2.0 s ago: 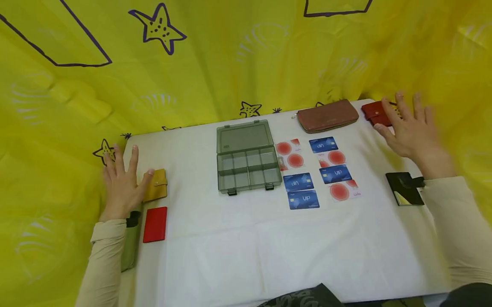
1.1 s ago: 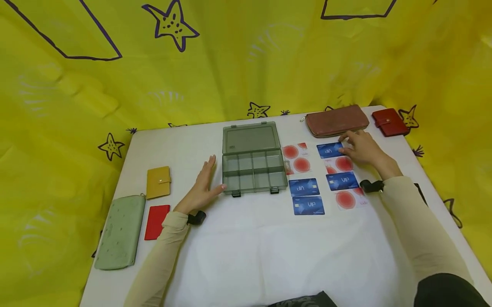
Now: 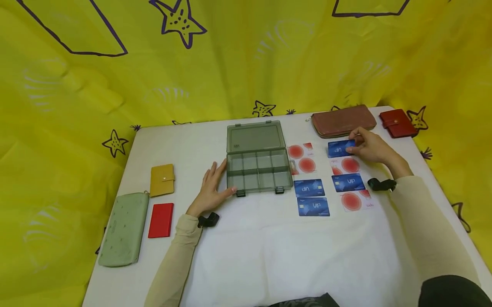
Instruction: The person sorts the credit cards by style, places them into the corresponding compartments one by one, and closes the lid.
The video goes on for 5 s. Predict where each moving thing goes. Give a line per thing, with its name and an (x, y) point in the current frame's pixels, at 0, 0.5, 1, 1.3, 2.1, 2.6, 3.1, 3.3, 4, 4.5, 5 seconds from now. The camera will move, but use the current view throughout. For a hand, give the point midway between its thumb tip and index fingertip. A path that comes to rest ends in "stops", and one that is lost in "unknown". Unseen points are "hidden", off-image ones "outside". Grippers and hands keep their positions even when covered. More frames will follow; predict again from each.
blue VIP card: (342, 148) (329, 135) (266, 166) (248, 180) (240, 184) (240, 184) (240, 184) (240, 184) (240, 184) (240, 184) hidden
blue VIP card: (309, 188) (309, 188) (309, 188) (309, 188) (309, 188) (309, 188) (314, 179) (315, 164) (267, 163) (251, 179) (239, 184)
right hand: (354, 144) (343, 132) (281, 164) (259, 178) (324, 182) (323, 187) (329, 172) (329, 157) (283, 164) (264, 177) (274, 174)

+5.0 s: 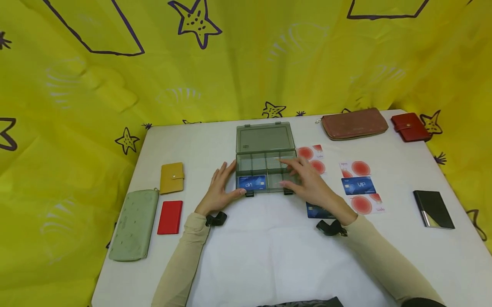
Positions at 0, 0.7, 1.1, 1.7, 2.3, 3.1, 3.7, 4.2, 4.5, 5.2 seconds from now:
blue VIP card: (317, 211) (317, 211) (322, 203) (298, 167) (260, 175) (252, 183) stops
blue VIP card: (358, 185) (358, 185) (358, 185) (358, 185) (358, 185) (358, 185) (360, 185) (358, 186) (358, 187) (343, 161)
right hand: (284, 174) (334, 211) (333, 200) (312, 170) (271, 176) (339, 170) (369, 184) (367, 184) (368, 185) (355, 158)

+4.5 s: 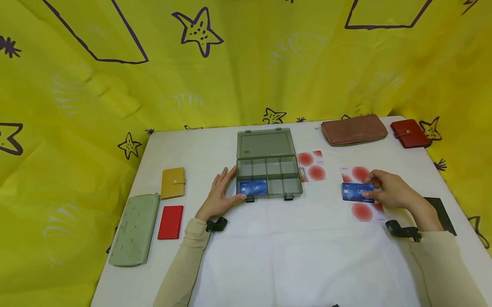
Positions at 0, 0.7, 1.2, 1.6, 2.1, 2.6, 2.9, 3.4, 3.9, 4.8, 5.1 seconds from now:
blue VIP card: (357, 192) (343, 166) (291, 171) (262, 182) (253, 187) stops
white card with red circle: (355, 174) (355, 174) (355, 174) (355, 174) (355, 174) (355, 174) (355, 174) (357, 173) (346, 163) (281, 184) (287, 182)
right hand: (369, 190) (355, 163) (304, 171) (273, 183) (273, 179) (345, 166) (367, 173) (370, 172) (362, 161) (295, 186) (299, 184)

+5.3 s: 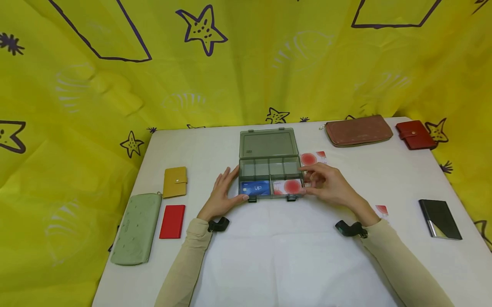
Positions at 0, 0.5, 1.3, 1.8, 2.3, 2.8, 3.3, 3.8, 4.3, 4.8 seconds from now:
white card with red circle: (313, 158) (313, 158) (318, 157) (329, 150) (308, 159) (287, 183) (286, 188) stops
white card with red circle: (316, 175) (316, 175) (316, 175) (316, 175) (316, 175) (316, 175) (316, 175) (316, 177) (328, 167) (303, 173)
right hand: (306, 182) (328, 154) (331, 158) (342, 149) (321, 161) (298, 183) (323, 164) (323, 177) (339, 163) (316, 174)

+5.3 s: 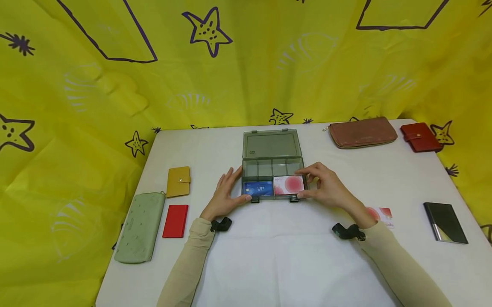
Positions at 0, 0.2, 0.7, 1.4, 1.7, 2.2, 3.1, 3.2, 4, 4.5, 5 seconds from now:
translucent green compartment box: (273, 166) (273, 166) (273, 166) (273, 166) (273, 166) (273, 166) (273, 166) (273, 166) (273, 163) (274, 177) (274, 178)
white card with red circle: (380, 216) (380, 216) (380, 216) (372, 204) (362, 194) (317, 174) (289, 188) stops
right hand: (301, 186) (311, 183) (373, 196) (379, 206) (371, 191) (327, 176) (311, 168) (313, 166) (311, 164) (307, 170) (305, 182)

